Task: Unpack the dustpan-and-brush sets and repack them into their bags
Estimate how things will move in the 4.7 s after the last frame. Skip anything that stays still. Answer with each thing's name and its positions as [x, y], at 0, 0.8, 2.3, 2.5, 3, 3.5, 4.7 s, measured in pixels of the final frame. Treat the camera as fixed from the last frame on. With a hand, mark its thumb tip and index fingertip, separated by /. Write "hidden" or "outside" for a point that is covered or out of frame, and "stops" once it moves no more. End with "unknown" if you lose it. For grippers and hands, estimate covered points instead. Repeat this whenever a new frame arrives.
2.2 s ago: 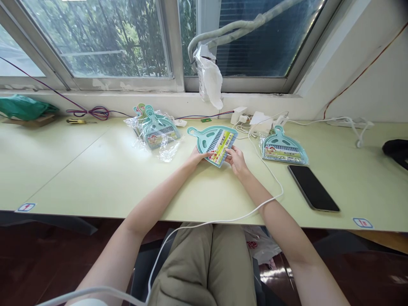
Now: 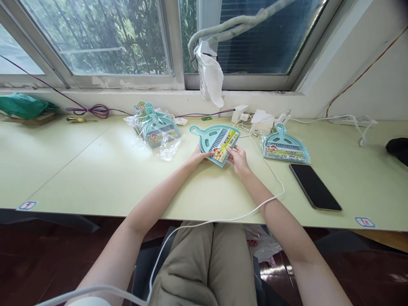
teal dustpan-and-brush set: [219, 143] [222, 142] [221, 147] [222, 144] [221, 143] [219, 141] [226, 137]
clear plastic bag: [170, 149] [186, 139] [176, 136] [184, 133] [191, 137] [196, 131] [209, 127]
left hand: [217, 151]/[212, 143] [191, 150]/[197, 151] [185, 141]/[187, 141] [186, 140]/[187, 139] [203, 144]/[206, 144] [208, 145]/[209, 139] [203, 138]/[199, 132]

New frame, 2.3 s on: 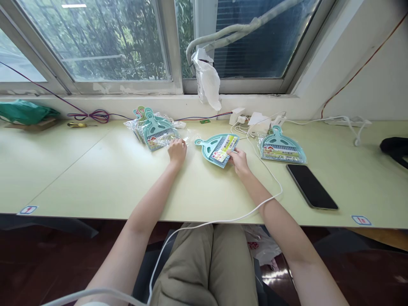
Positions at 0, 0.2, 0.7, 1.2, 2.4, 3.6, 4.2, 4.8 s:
teal dustpan-and-brush set: [219, 149] [220, 146] [219, 146] [217, 143] [223, 139] [215, 145] stops
clear plastic bag: [175, 139] [182, 136] [189, 140] [193, 134] [206, 130] [199, 139] stops
left hand: [184, 144]/[186, 144] [185, 142]/[186, 142] [202, 147]/[204, 147] [206, 147]/[207, 141] [201, 140]/[197, 135] [210, 152]/[212, 152] [208, 152]/[210, 153] [208, 157]/[210, 157]

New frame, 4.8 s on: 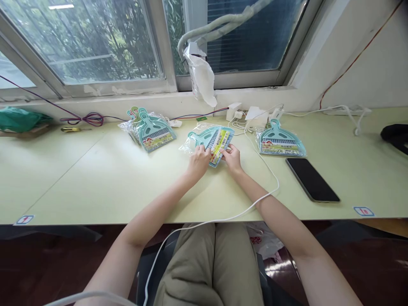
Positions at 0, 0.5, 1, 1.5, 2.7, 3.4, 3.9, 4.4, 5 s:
teal dustpan-and-brush set: [214, 144] [209, 145] [204, 148] [205, 148] [220, 137] [220, 137] [224, 136] [218, 138] [216, 139]
clear plastic bag: [194, 140] [189, 146] [187, 148] [187, 148] [207, 134] [217, 138] [221, 137] [216, 139] [215, 141]
left hand: [206, 155]/[208, 155] [208, 158]/[211, 146] [203, 155]/[206, 140] [204, 157]/[208, 141] unknown
right hand: [219, 147]/[222, 146] [213, 149]/[216, 147] [210, 153]/[212, 149] [210, 152]/[213, 149] [223, 144]/[228, 142] [223, 145]/[229, 143] [227, 144]/[231, 142] [223, 147]/[227, 143] [218, 150]/[224, 143]

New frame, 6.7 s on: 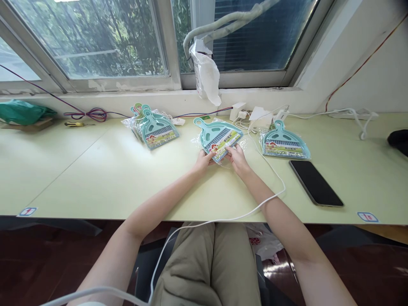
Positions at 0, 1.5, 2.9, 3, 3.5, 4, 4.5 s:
teal dustpan-and-brush set: [220, 139] [213, 143] [219, 140] [220, 140] [220, 138] [220, 138] [216, 139]
left hand: [217, 153]/[217, 148] [200, 150]/[203, 146] [206, 140]/[215, 151] [210, 145]/[214, 152] [211, 145]/[208, 146] [210, 145]/[208, 147] [213, 148]/[200, 142]
right hand: [226, 147]/[229, 143] [230, 144]/[230, 136] [233, 140]/[233, 141] [234, 139]/[234, 140] [235, 138]/[234, 137] [225, 144]/[236, 137] [224, 145]/[232, 137]

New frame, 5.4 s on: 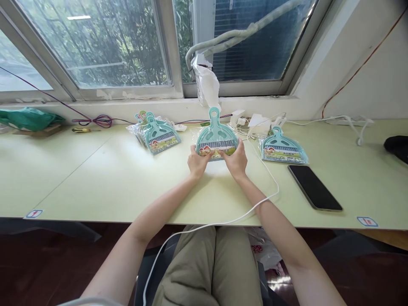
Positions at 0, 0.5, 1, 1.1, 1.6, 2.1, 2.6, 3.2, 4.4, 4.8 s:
teal dustpan-and-brush set: [216, 140] [215, 142] [221, 143] [221, 143] [219, 142] [213, 144] [214, 144] [214, 142] [290, 142] [287, 145]
clear plastic bag: [216, 143] [215, 144] [221, 145] [220, 145] [218, 144] [212, 146] [214, 146] [213, 144] [289, 144] [286, 147]
left hand: [214, 151]/[199, 147] [207, 148]/[201, 146] [212, 156]/[208, 151] [210, 153]/[209, 149] [205, 149]/[203, 147] [195, 148]/[197, 146] [199, 146]/[199, 145] [200, 149]/[198, 144] [205, 154]/[208, 150] [204, 155]/[209, 154]
right hand: [220, 149]/[237, 137] [227, 148]/[232, 139] [234, 147]/[238, 142] [234, 146]/[237, 142] [231, 146]/[236, 141] [226, 149]/[226, 143] [229, 151]/[229, 142] [226, 150]/[230, 140] [305, 152]/[313, 152] [301, 154]/[308, 151]

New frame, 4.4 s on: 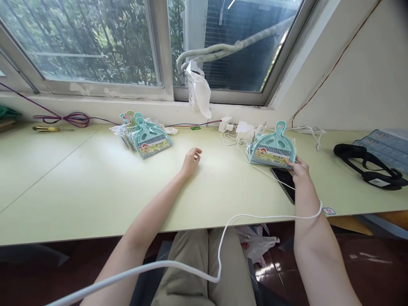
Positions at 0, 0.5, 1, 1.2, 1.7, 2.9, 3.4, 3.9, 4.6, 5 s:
teal dustpan-and-brush set: [274, 148] [271, 150] [267, 152] stops
left hand: [198, 158]/[202, 154] [197, 159]/[202, 158] [198, 160]/[203, 160] [198, 160]/[203, 161] stops
right hand: [283, 156]/[289, 156] [280, 158]/[285, 155] [280, 160]/[292, 150] [276, 159]/[287, 149] [267, 156]/[264, 161] [267, 150]/[263, 157] [258, 153]/[259, 159] [255, 155]/[255, 162] [252, 157]/[252, 164] [270, 151]/[267, 157]

